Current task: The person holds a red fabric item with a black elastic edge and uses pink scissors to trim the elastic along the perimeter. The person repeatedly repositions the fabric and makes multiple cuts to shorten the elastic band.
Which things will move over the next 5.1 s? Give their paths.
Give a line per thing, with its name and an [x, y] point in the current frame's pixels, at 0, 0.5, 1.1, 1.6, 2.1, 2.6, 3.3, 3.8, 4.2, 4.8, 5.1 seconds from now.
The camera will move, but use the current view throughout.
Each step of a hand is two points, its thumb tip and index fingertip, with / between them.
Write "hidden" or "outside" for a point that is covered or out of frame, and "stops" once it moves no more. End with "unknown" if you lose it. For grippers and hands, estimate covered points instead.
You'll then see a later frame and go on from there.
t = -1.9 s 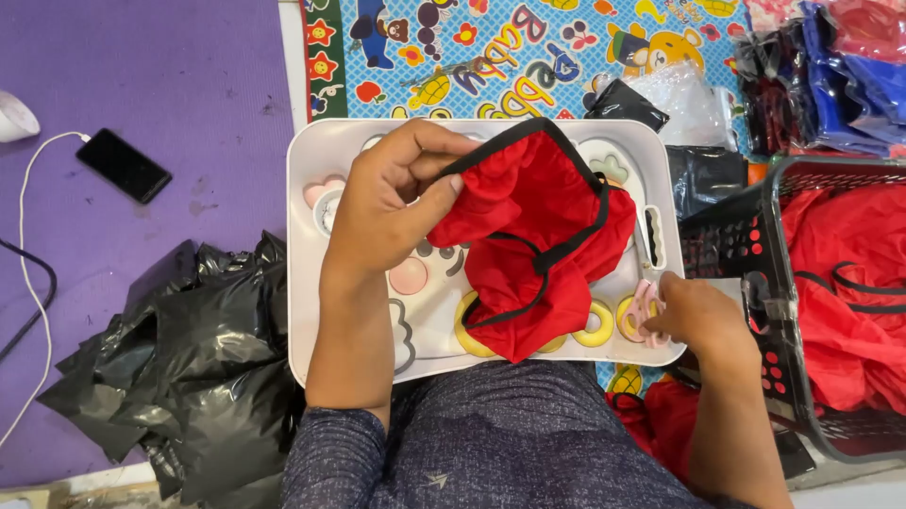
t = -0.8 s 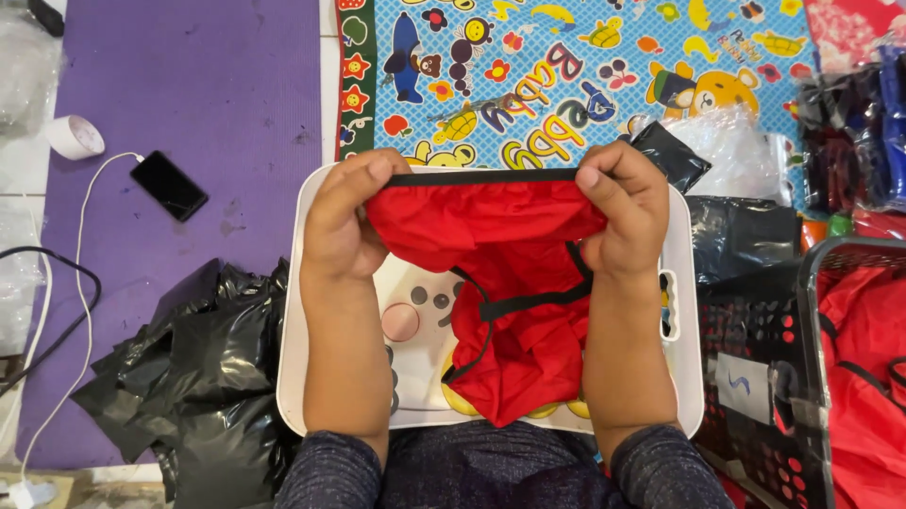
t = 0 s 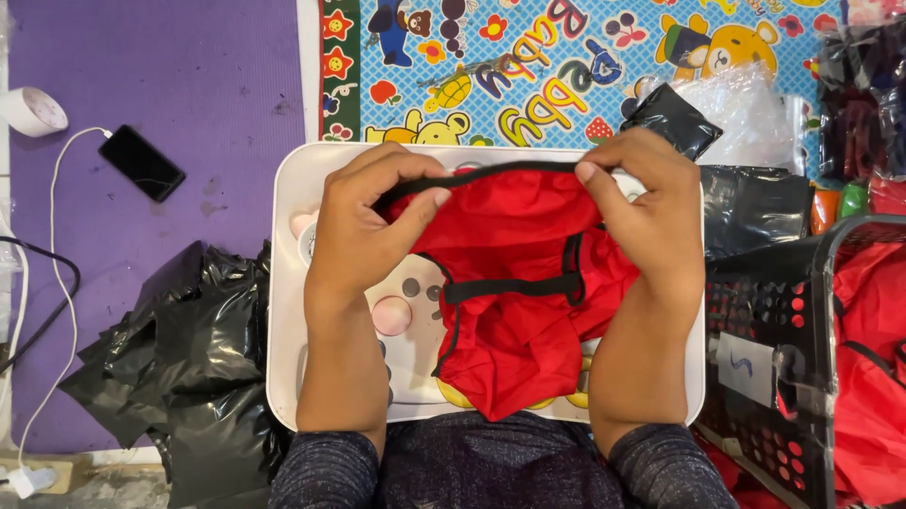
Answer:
red fabric item with black elastic edge: [517, 269] [503, 290] [502, 273] [500, 278] [493, 275] [487, 268] [496, 302] [484, 255] [480, 204] [471, 270] [459, 280]
left hand: [444, 190]/[448, 176] [444, 198]/[462, 185] [412, 182]/[409, 214] [416, 178]/[423, 204] [396, 193]/[412, 193] [354, 185]/[375, 181] [471, 201]/[494, 194] [388, 155]/[380, 177] [372, 172]/[378, 162] [462, 215]/[463, 233] [440, 220]/[443, 239]
right hand: [577, 162]/[578, 169] [512, 178]/[517, 175] [592, 194]/[584, 210] [576, 181]/[564, 195] [576, 181]/[566, 194] [554, 198]/[540, 186] [503, 202]/[509, 181] [658, 140]/[640, 175] [729, 133]/[716, 171] [521, 195]/[516, 201] [540, 213]/[523, 170]

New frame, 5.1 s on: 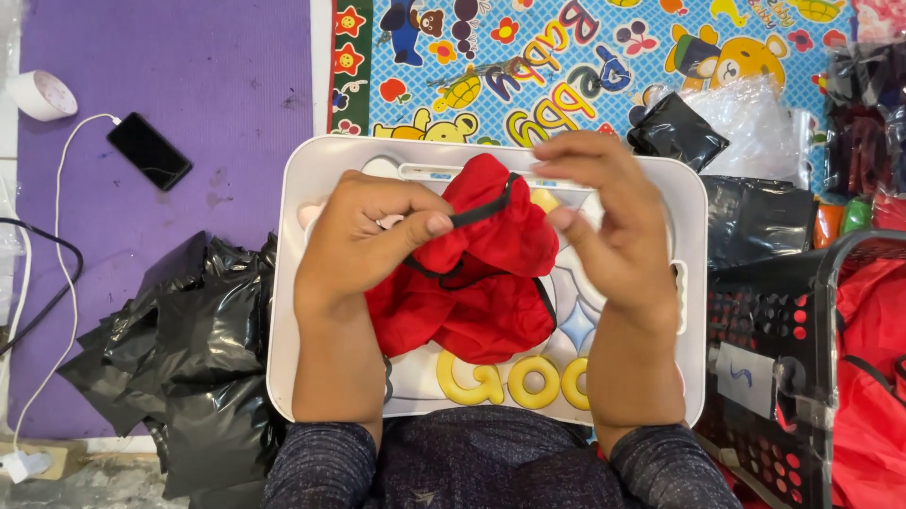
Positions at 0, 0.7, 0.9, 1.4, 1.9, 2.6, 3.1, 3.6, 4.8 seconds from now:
red fabric item with black elastic edge: [467, 276] [478, 281] [481, 282] [474, 284] [478, 283] [471, 293] [482, 301] [476, 305] [472, 306]
left hand: [450, 215]/[452, 234] [476, 214]/[483, 184] [458, 203]/[482, 184] [465, 213]/[479, 195] [463, 210]/[488, 208] [477, 213]/[497, 214] [484, 207]/[509, 201] [487, 214]/[510, 210] [501, 211]/[504, 203]
right hand: [551, 212]/[535, 169] [582, 172]/[571, 191] [600, 165]/[594, 190] [604, 161]/[595, 188] [602, 153]/[589, 179] [508, 207]/[507, 201] [528, 205]/[527, 190] [522, 211]/[515, 224] [521, 198]/[518, 201]

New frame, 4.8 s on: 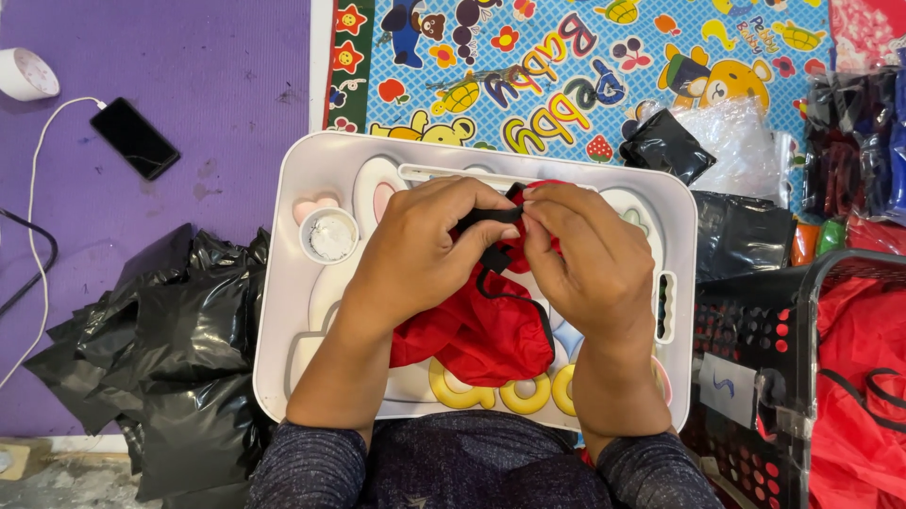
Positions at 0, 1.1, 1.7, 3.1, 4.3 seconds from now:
pink-handled scissors: hidden [656, 366] [656, 366] [638, 326] [617, 337]
left hand: [510, 217]/[514, 210] [508, 223]/[510, 218] [504, 221]/[505, 214] [486, 190]/[479, 188] [511, 212]/[519, 200]
right hand: [531, 205]/[528, 209] [525, 210]/[524, 218] [520, 219]/[516, 222] [643, 379]/[655, 365] [597, 410]/[627, 376]

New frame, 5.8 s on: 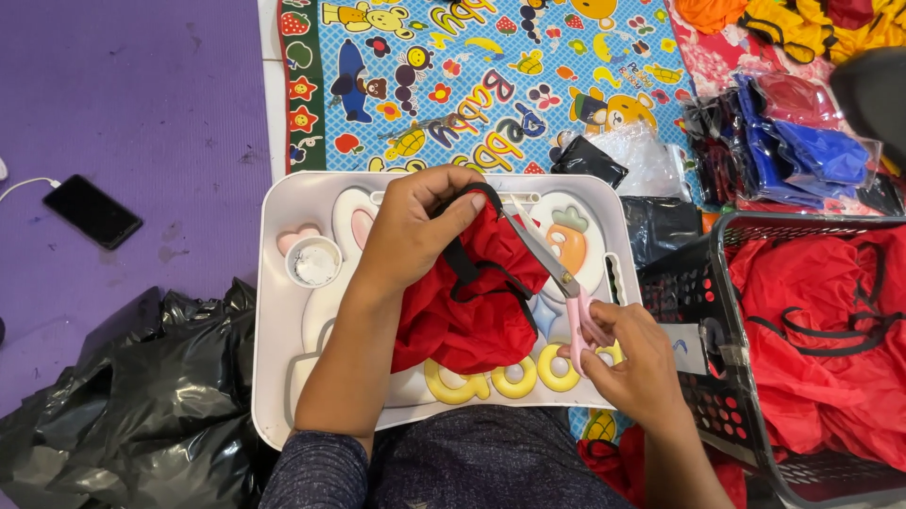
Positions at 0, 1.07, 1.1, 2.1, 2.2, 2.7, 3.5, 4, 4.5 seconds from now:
pink-handled scissors: [568, 286] [568, 286] [575, 285] [555, 289] [553, 290] [555, 292] [565, 288] [548, 290] [574, 284]
left hand: [480, 198]/[490, 196] [471, 216]/[484, 218] [471, 216]/[484, 219] [476, 219]/[488, 215] [477, 217]/[487, 215] [475, 215]/[488, 206] stops
right hand: [571, 349]/[590, 316] [572, 339]/[583, 322] [565, 343]/[581, 321] [570, 340]/[576, 332] [567, 340]/[571, 331] [553, 348]/[575, 325] [547, 351]/[568, 326] [553, 340]/[568, 328] [551, 343]/[572, 321]

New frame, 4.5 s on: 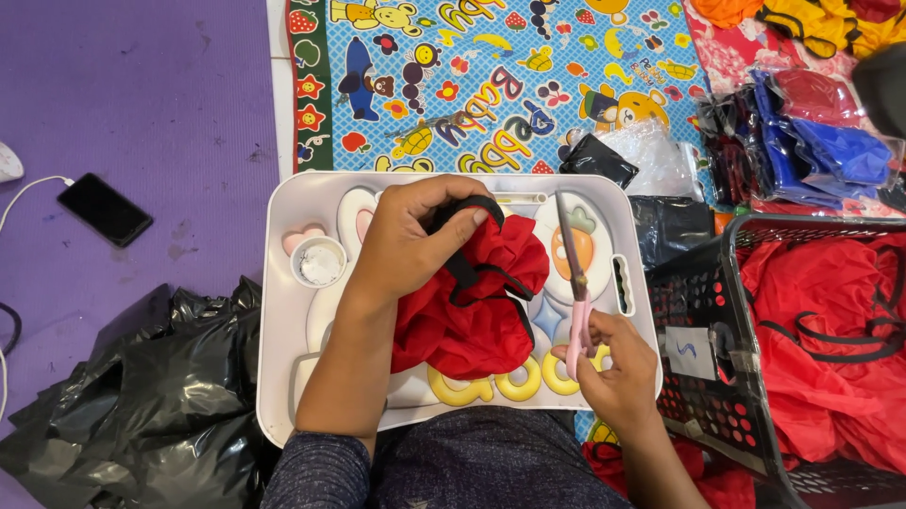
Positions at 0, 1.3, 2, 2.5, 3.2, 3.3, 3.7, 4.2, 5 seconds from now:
red fabric item with black elastic edge: [467, 301] [466, 307] [463, 307] [463, 309] [460, 314] [460, 315] [454, 321] [453, 322] [455, 308]
pink-handled scissors: [579, 288] [577, 289] [577, 291] [576, 294] [578, 298] [576, 297] [585, 299] [598, 298] [580, 292]
left hand: [476, 213]/[490, 207] [485, 227]/[500, 217] [488, 229]/[498, 219] [482, 226]/[495, 218] [483, 233]/[498, 234] [482, 237]/[499, 232] [476, 249]/[493, 250] [476, 249]/[487, 251] [473, 217]/[484, 210]
right hand: [555, 348]/[576, 326] [599, 341]/[600, 327] [601, 344]/[602, 330] [581, 348]/[602, 340] [582, 354]/[605, 332] [595, 356]/[606, 338] [609, 354]/[616, 333] [601, 359]/[625, 335] [588, 341]/[604, 331]

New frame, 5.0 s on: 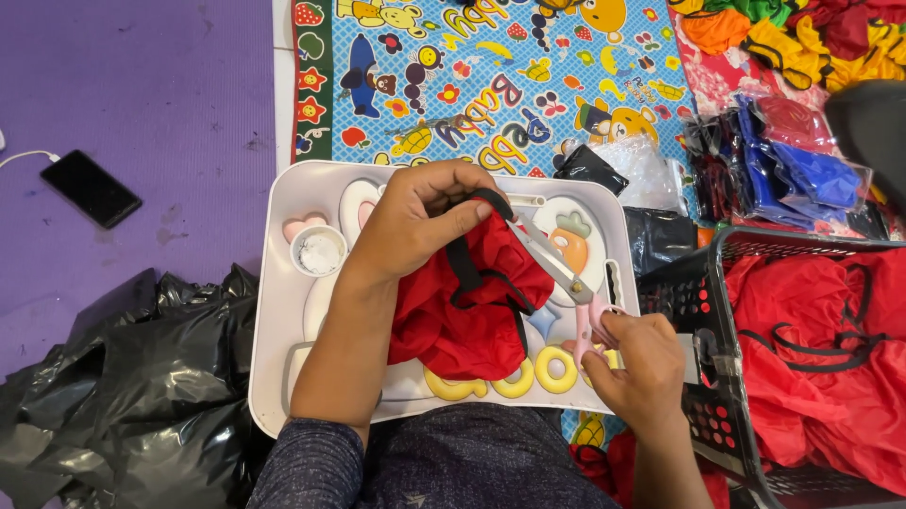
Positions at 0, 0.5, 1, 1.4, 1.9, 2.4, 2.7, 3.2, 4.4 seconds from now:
red fabric item with black elastic edge: [466, 294] [464, 296] [464, 297] [464, 296] [462, 297] [458, 298] [452, 298] stops
right hand: [585, 337]/[601, 327] [566, 333]/[593, 331] [579, 323]/[595, 324] [574, 322]/[592, 320] [569, 330]/[593, 323] [597, 334]/[604, 329] [592, 334]/[605, 330] [600, 330]/[603, 331] [570, 327]/[602, 326]

